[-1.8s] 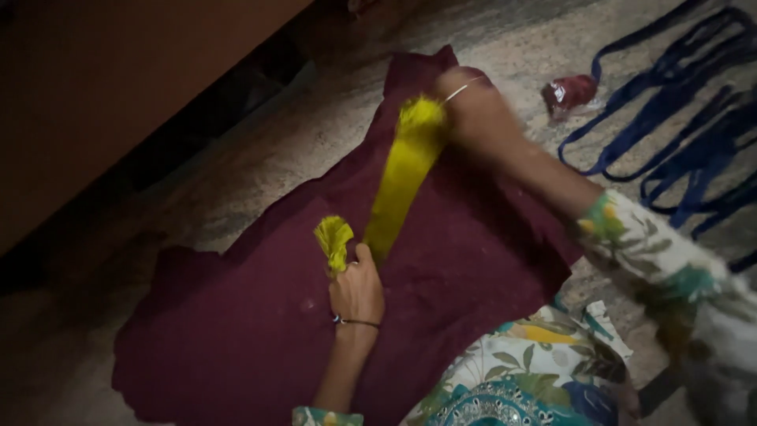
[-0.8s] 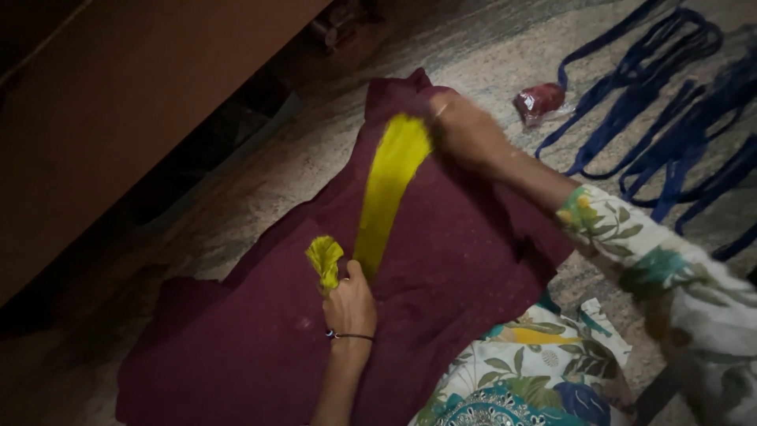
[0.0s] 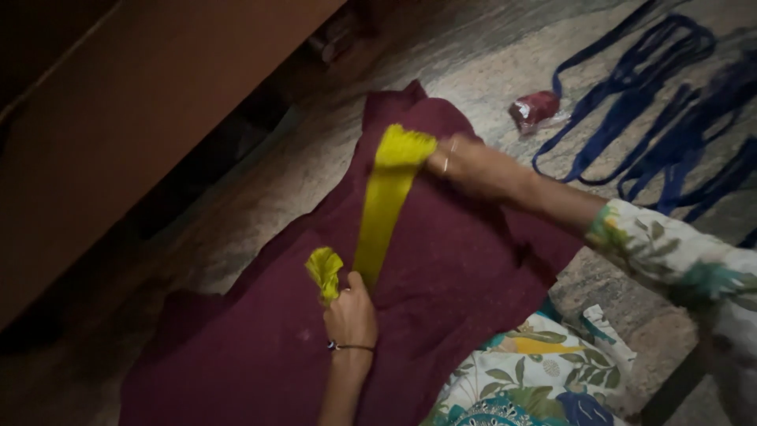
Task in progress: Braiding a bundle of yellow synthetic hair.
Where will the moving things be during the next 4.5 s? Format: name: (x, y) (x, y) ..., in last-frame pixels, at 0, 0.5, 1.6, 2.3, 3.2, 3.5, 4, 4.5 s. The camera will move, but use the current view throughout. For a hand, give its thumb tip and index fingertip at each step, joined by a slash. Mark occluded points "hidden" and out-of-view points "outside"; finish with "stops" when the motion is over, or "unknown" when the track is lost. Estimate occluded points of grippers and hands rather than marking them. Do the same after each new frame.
dark brown comb: (408, 163) (392, 177) (423, 97) (409, 148) (460, 96) (388, 237) (398, 194) (409, 180)
right hand: (447, 158)/(441, 155) (439, 170)/(429, 165) (453, 146)/(447, 147) (453, 151)/(450, 146) (487, 142)/(484, 136) (444, 216)/(435, 210) (453, 199)/(440, 191) (468, 179)/(456, 169)

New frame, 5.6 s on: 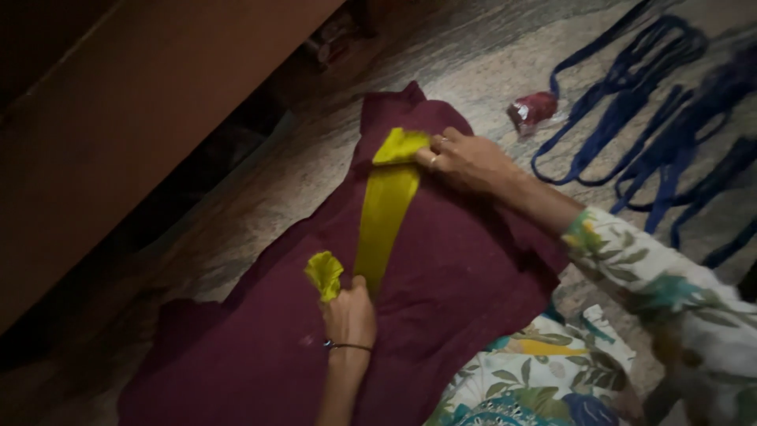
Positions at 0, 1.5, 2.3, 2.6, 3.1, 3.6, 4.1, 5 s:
yellow synthetic hair bundle: (378, 234) (380, 237) (383, 234) (383, 229) (370, 240) (309, 293) (342, 255) (355, 248)
dark brown comb: (400, 162) (418, 146) (436, 109) (426, 201) (449, 306) stops
left hand: (358, 293)/(359, 290) (357, 299)/(358, 295) (359, 303)/(357, 295) (360, 296)/(357, 294) (325, 294)/(318, 313) (242, 291)/(224, 295) (373, 273)/(386, 280) (278, 278)/(283, 281)
right hand: (439, 166)/(423, 157) (461, 158)/(456, 152) (461, 137)/(468, 136) (474, 201)/(460, 205) (390, 288)/(337, 248) (391, 264)/(384, 268) (354, 248)/(328, 231) (435, 167)/(428, 162)

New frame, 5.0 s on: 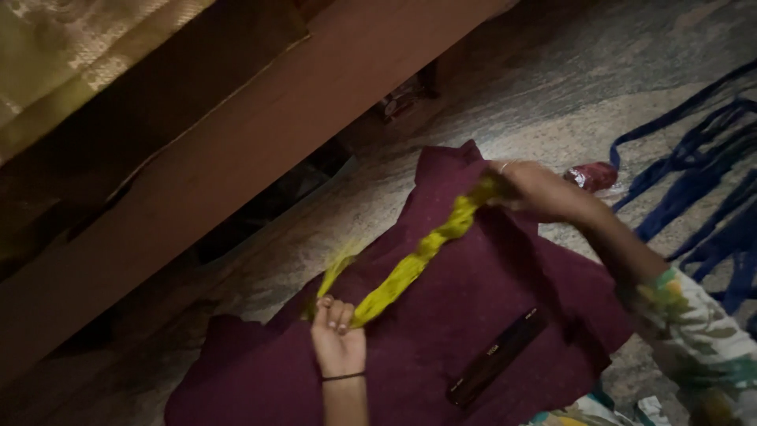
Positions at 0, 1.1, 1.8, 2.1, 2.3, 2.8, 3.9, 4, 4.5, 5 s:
yellow synthetic hair bundle: (396, 282) (405, 267) (414, 270) (405, 266) (409, 265) (409, 265) (408, 264) (411, 256) (418, 259) (414, 262)
dark brown comb: (496, 357) (469, 167) (489, 162) (466, 161) (486, 140) (421, 220) (463, 153) (430, 204) (455, 177) (446, 181)
left hand: (319, 299)/(324, 303) (345, 304)/(358, 309) (354, 308)/(366, 319) (348, 306)/(362, 321) (350, 307)/(363, 321) (361, 305)/(376, 319) (374, 317)/(388, 332) (378, 319)/(390, 339) (389, 325)/(393, 349) (392, 330)/(397, 355)
right hand: (485, 214)/(477, 207) (494, 186)/(483, 165) (494, 164)/(491, 155) (476, 175)/(482, 166) (486, 166)/(484, 157) (448, 216)/(431, 202) (473, 181)/(469, 179) (470, 196)/(459, 189) (495, 182)/(491, 181) (479, 177)/(479, 182)

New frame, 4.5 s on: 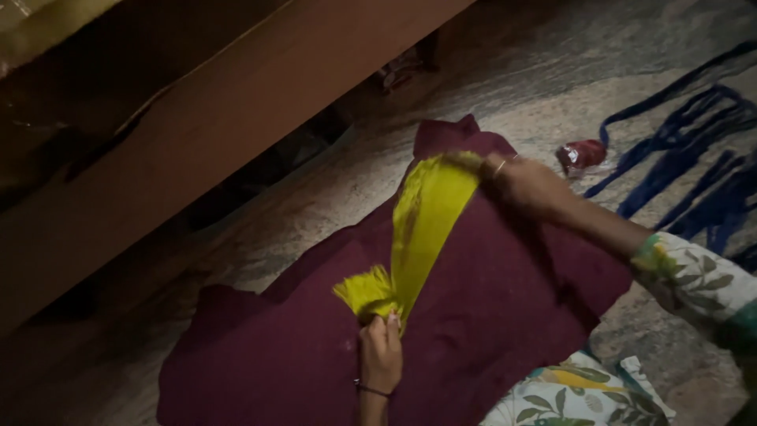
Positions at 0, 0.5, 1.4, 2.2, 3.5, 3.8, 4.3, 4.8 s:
dark brown comb: (464, 163) (455, 167) (470, 133) (460, 198) (465, 152) (458, 166) (483, 138) (474, 132)
right hand: (498, 171)/(493, 171) (483, 167)/(482, 172) (481, 166)/(477, 163) (500, 184)/(490, 179) (494, 181)/(491, 172) (485, 186)/(477, 173) (495, 169)/(499, 165) (486, 164)/(486, 161)

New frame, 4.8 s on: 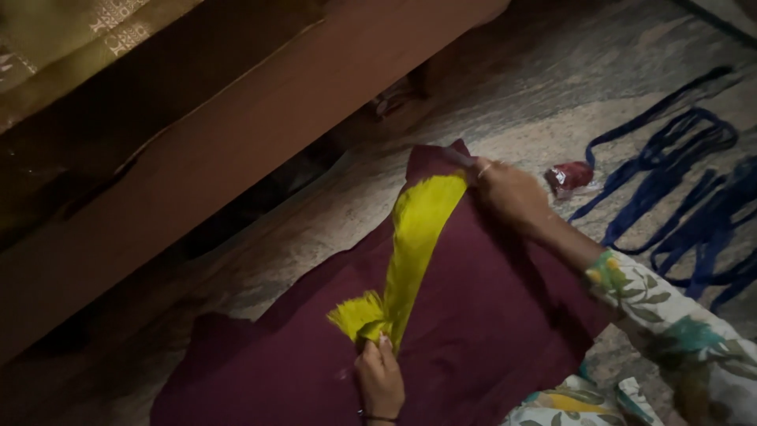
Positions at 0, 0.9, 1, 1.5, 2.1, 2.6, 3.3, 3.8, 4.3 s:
yellow synthetic hair bundle: (408, 266) (401, 279) (391, 280) (318, 276) (299, 263) (139, 231) (246, 290) (339, 306) (271, 321)
dark brown comb: (461, 160) (477, 333) (480, 399) stops
left hand: (382, 338)/(392, 357) (333, 320)/(350, 341) (312, 302)/(332, 323) (251, 248)/(267, 245) (204, 233)/(244, 208) (107, 176)/(200, 220) (91, 238)/(122, 242) (232, 337)/(238, 316) (161, 291)/(248, 227)
right hand: (477, 186)/(477, 184) (487, 299)/(490, 299) (457, 301)/(451, 279) (332, 281)/(349, 302) (345, 278)/(361, 304) (395, 177)/(381, 174) (332, 324)/(337, 348) (297, 286)/(311, 311) (310, 334)/(325, 352)

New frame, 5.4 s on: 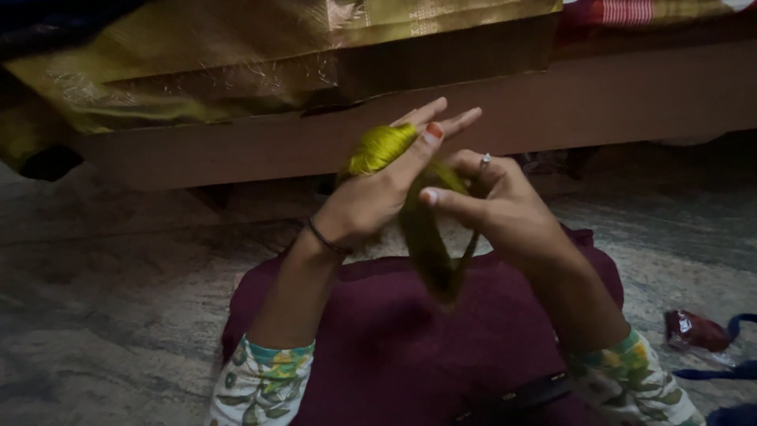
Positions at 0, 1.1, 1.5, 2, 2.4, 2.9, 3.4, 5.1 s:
yellow synthetic hair bundle: (388, 154) (383, 154) (385, 162) (368, 168) (357, 188) (366, 196) (320, 182) hidden
thin yellow hair strand: hidden hidden hidden (420, 196) (442, 267) (425, 216) (435, 210) (732, 212)
left hand: (432, 127)/(470, 117) (407, 114)/(421, 103) (412, 128)/(426, 122) (394, 126)/(426, 155) (405, 143)/(436, 172) (424, 158)/(426, 156) (316, 120)/(344, 124) unknown
right hand: (433, 194)/(428, 186) (446, 183)/(436, 177) (433, 191)/(420, 181) (446, 248)/(428, 252) (491, 320)/(472, 309) (438, 221)/(424, 224) (501, 254)/(497, 256) outside

